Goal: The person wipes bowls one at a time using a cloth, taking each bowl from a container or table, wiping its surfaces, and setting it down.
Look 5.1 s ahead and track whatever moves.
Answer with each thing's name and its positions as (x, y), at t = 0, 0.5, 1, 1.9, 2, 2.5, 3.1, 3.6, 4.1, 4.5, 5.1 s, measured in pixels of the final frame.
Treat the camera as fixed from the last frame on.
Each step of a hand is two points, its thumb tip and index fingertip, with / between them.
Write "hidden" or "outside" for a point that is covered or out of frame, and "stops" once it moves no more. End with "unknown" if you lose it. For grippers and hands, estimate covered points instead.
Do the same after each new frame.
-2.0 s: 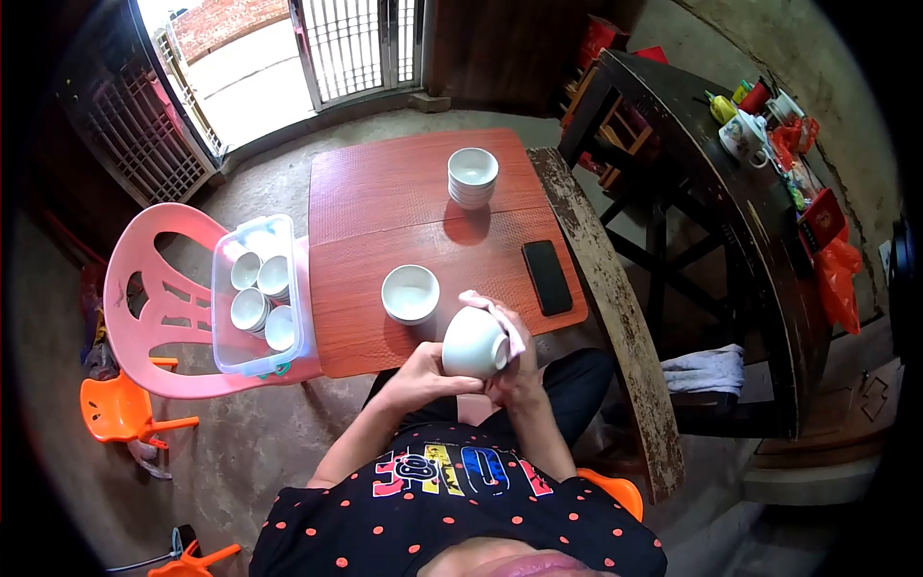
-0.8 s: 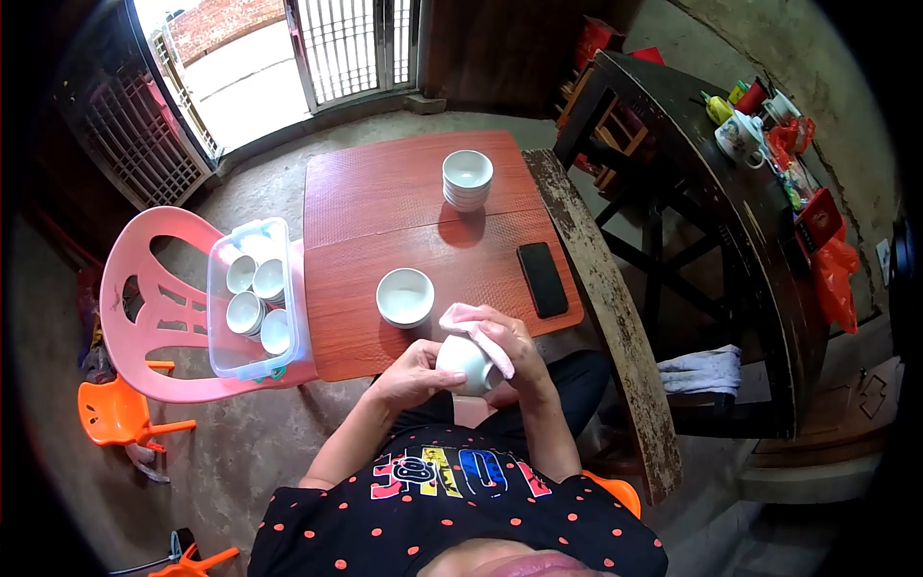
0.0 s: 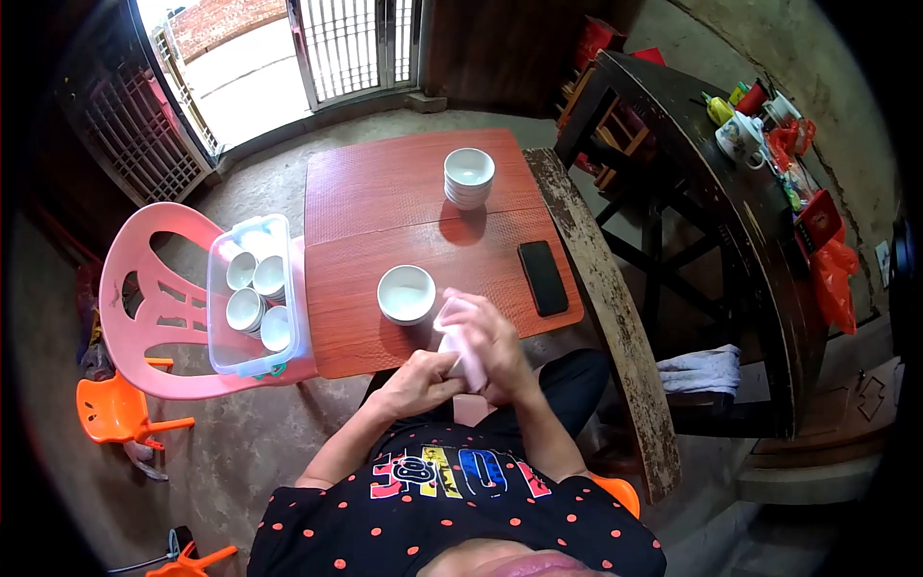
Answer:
white ceramic bowl: (456, 361) (470, 361) (464, 366) (470, 378) (475, 381) (458, 352) (453, 387) (475, 347) (469, 341) (471, 342) (487, 348)
pink cloth: (461, 343) (477, 330) (464, 342) (466, 351) (466, 360) (471, 322) (459, 371) (497, 324) (495, 322) (497, 329) (480, 321)
left hand: (467, 384)/(469, 375) (468, 392)/(475, 382) (464, 371)/(477, 361) (452, 376)/(472, 346) (461, 381)/(480, 348) (433, 350)/(461, 326) (419, 363)/(456, 341) (464, 374)/(477, 357) (461, 366)/(475, 351) (465, 368)/(475, 357) (480, 390)/(485, 382)
right hand: (466, 331)/(448, 325) (476, 331)/(458, 316) (474, 335)/(449, 326) (475, 341)/(453, 330) (471, 353)/(451, 349) (485, 325)/(458, 312) (464, 364)/(439, 364) (502, 315)/(473, 305) (502, 311)/(477, 300) (490, 319)/(465, 313) (495, 312)/(466, 308)

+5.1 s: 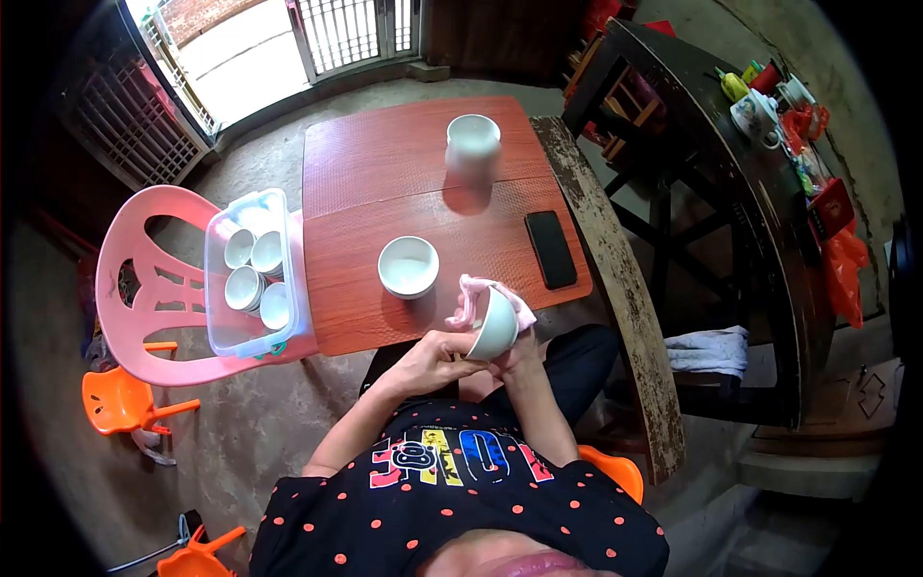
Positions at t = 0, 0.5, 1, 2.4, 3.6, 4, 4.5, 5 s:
white ceramic bowl: (493, 325) (486, 311) (487, 302) (479, 336) (462, 290) (469, 312) (478, 339) (489, 334)
pink cloth: (486, 296) (519, 305) (524, 303) (492, 305) (491, 302) (471, 306) (480, 318) (497, 305)
left hand: (486, 370)/(491, 361) (478, 353)/(487, 339) (483, 341)/(491, 325) (457, 328)/(484, 314) (451, 300)/(461, 280) (479, 336)/(489, 328) (485, 361)/(495, 343) (490, 342)/(502, 335)
right hand: (502, 286)/(471, 282) (516, 290)/(490, 270) (522, 288)/(496, 265) (506, 304)/(479, 292) (494, 310)/(496, 281) (477, 312)/(465, 291) (486, 310)/(467, 296) (510, 294)/(484, 284)

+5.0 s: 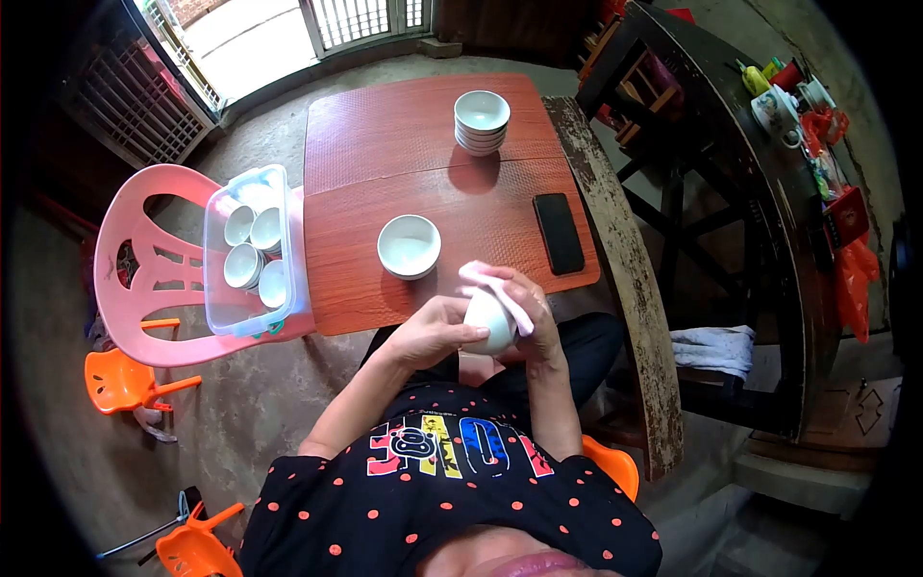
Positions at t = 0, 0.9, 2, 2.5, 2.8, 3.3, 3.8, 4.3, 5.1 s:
white ceramic bowl: (489, 322) (471, 300) (478, 301) (453, 306) (453, 294) (457, 293) (464, 293) stops
pink cloth: (499, 291) (475, 294) (508, 308) (423, 347) (437, 336) (440, 336) (452, 331) (457, 322) (460, 321)
left hand: (489, 332)/(503, 324) (467, 299)/(489, 296) (456, 287)/(472, 260) (445, 264)/(473, 270) (446, 257)/(458, 254) (454, 257)/(472, 252) (462, 258)/(481, 258) (452, 254)/(476, 258) (466, 258)/(482, 251)
right hand: (513, 280)/(486, 268) (487, 300)/(483, 266) (523, 286)/(500, 278) (422, 366)/(426, 335) (424, 347)/(436, 309) (443, 338)/(441, 313) (451, 339)/(456, 311) (442, 353)/(452, 317) (450, 330)/(456, 320)

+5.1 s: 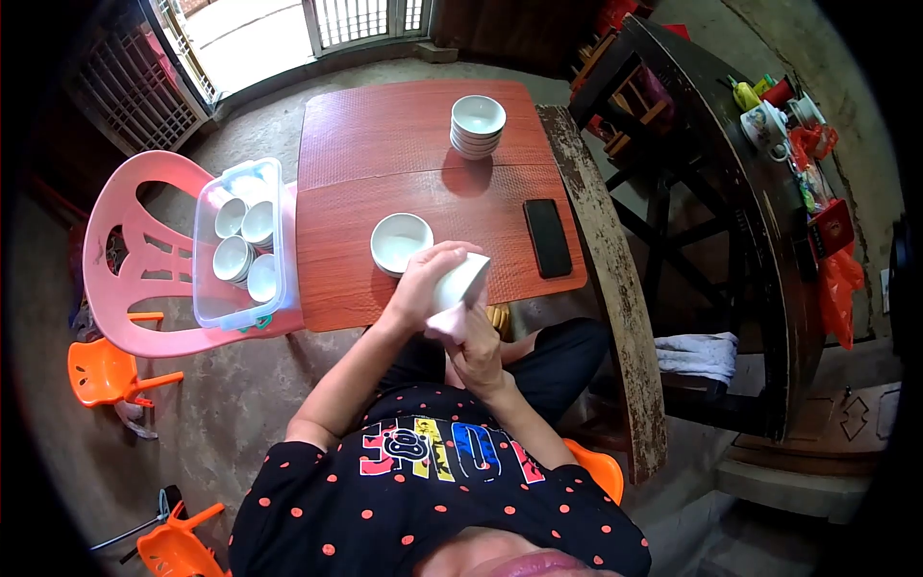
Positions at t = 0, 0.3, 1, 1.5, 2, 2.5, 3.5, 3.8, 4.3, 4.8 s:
white ceramic bowl: (459, 284) (468, 278) (471, 273) (477, 275) (477, 274) (462, 281) (472, 281) (486, 270) (489, 286) (486, 295)
pink cloth: (453, 317) (486, 294) (475, 313) (474, 313) (470, 310) (451, 313) (472, 317) (517, 266) (521, 280) (518, 288)
left hand: (462, 256)/(476, 250) (474, 274)/(476, 247) (456, 236)/(487, 242) (476, 262)/(490, 245) (475, 248)/(492, 246) (458, 244)/(479, 252) (470, 250)/(487, 255) (486, 279)/(479, 239) (485, 330)/(500, 252) (481, 327)/(500, 264)
right hand: (443, 327)/(449, 317) (494, 292)/(479, 298) (474, 324)/(466, 305) (467, 323)/(461, 313) (460, 324)/(457, 315) (437, 336)/(448, 312) (448, 317)/(461, 294) (512, 271)/(504, 254) (532, 279)/(516, 263) (522, 293)/(503, 277)

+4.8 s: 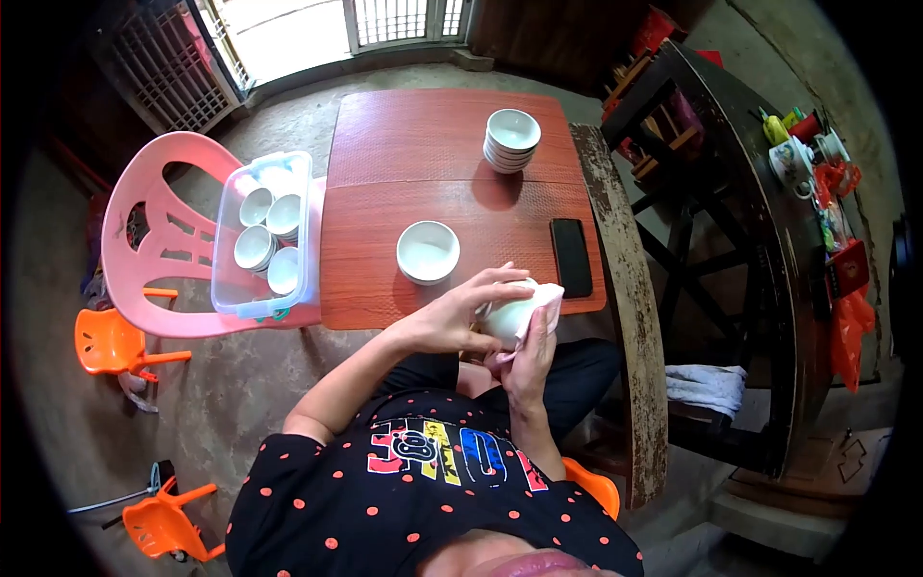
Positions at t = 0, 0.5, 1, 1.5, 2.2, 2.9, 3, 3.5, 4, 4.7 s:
white ceramic bowl: (509, 312) (511, 319) (514, 317) (513, 311) (499, 320) (484, 308) (489, 307) (490, 299) (504, 297) (482, 308)
pink cloth: (541, 307) (543, 318) (544, 312) (542, 309) (509, 328) (473, 340) (484, 331) (499, 320) (531, 297) (478, 331)
left hand: (502, 343)/(527, 283) (499, 353)/(526, 284) (498, 346)/(524, 283) (499, 333)/(520, 283) (496, 275)/(520, 295) (491, 267)/(511, 280) (491, 272)/(509, 278) (493, 269)/(507, 271) (505, 302)/(510, 268) (491, 276)/(502, 279)
right hand: (545, 313)/(526, 295) (543, 328)/(530, 306) (543, 326)/(533, 303) (537, 317)/(524, 301) (483, 343)/(499, 322) (468, 351)/(468, 338) (463, 352)/(465, 338) (471, 347)/(469, 333) (536, 307)/(506, 293) (461, 345)/(471, 330)

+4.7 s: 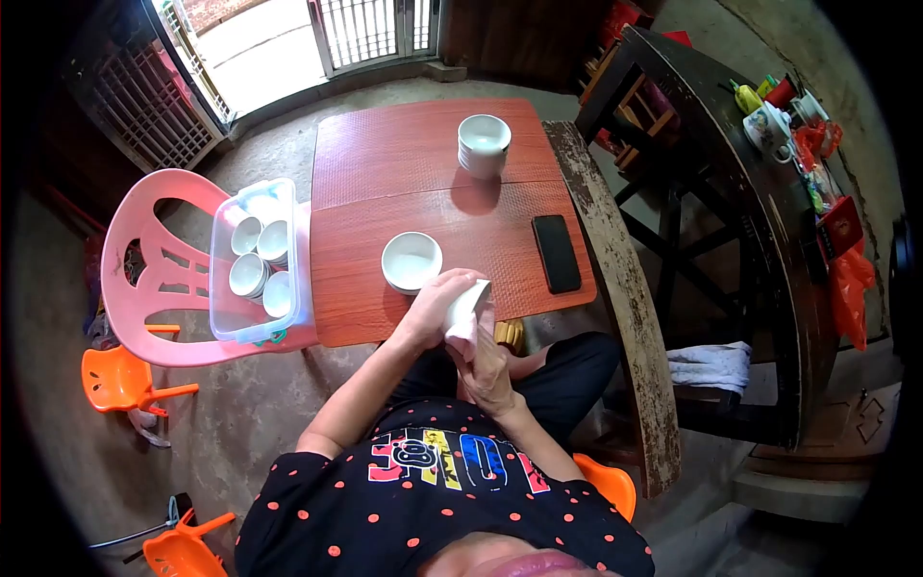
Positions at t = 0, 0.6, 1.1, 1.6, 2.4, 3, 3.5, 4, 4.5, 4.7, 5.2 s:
white ceramic bowl: (466, 310) (471, 308) (475, 300) (491, 295) (481, 303) (489, 294) (495, 297) (496, 309) (488, 317) (486, 320) (480, 327)
pink cloth: (464, 333) (472, 338) (493, 312) (517, 292) (478, 336) (499, 322) (527, 306) (543, 289) (477, 326) (492, 295) (496, 304)
left hand: (472, 278)/(484, 280) (475, 276)/(491, 281) (471, 271)/(486, 270) (491, 300)/(488, 268) (495, 273)/(504, 280) (483, 275)/(500, 276) (492, 321)/(500, 273) (462, 297)/(477, 290) (487, 347)/(493, 336) (484, 352)/(490, 336) (482, 354)/(487, 341)
right hand: (450, 348)/(458, 333) (459, 361)/(460, 345) (489, 336)/(465, 333) (529, 294)/(497, 289) (463, 342)/(469, 331) (480, 333)/(482, 326) (510, 323)/(504, 311) (552, 294)/(545, 270) (478, 303)/(479, 289) (499, 284)/(476, 275) (479, 307)/(471, 294)

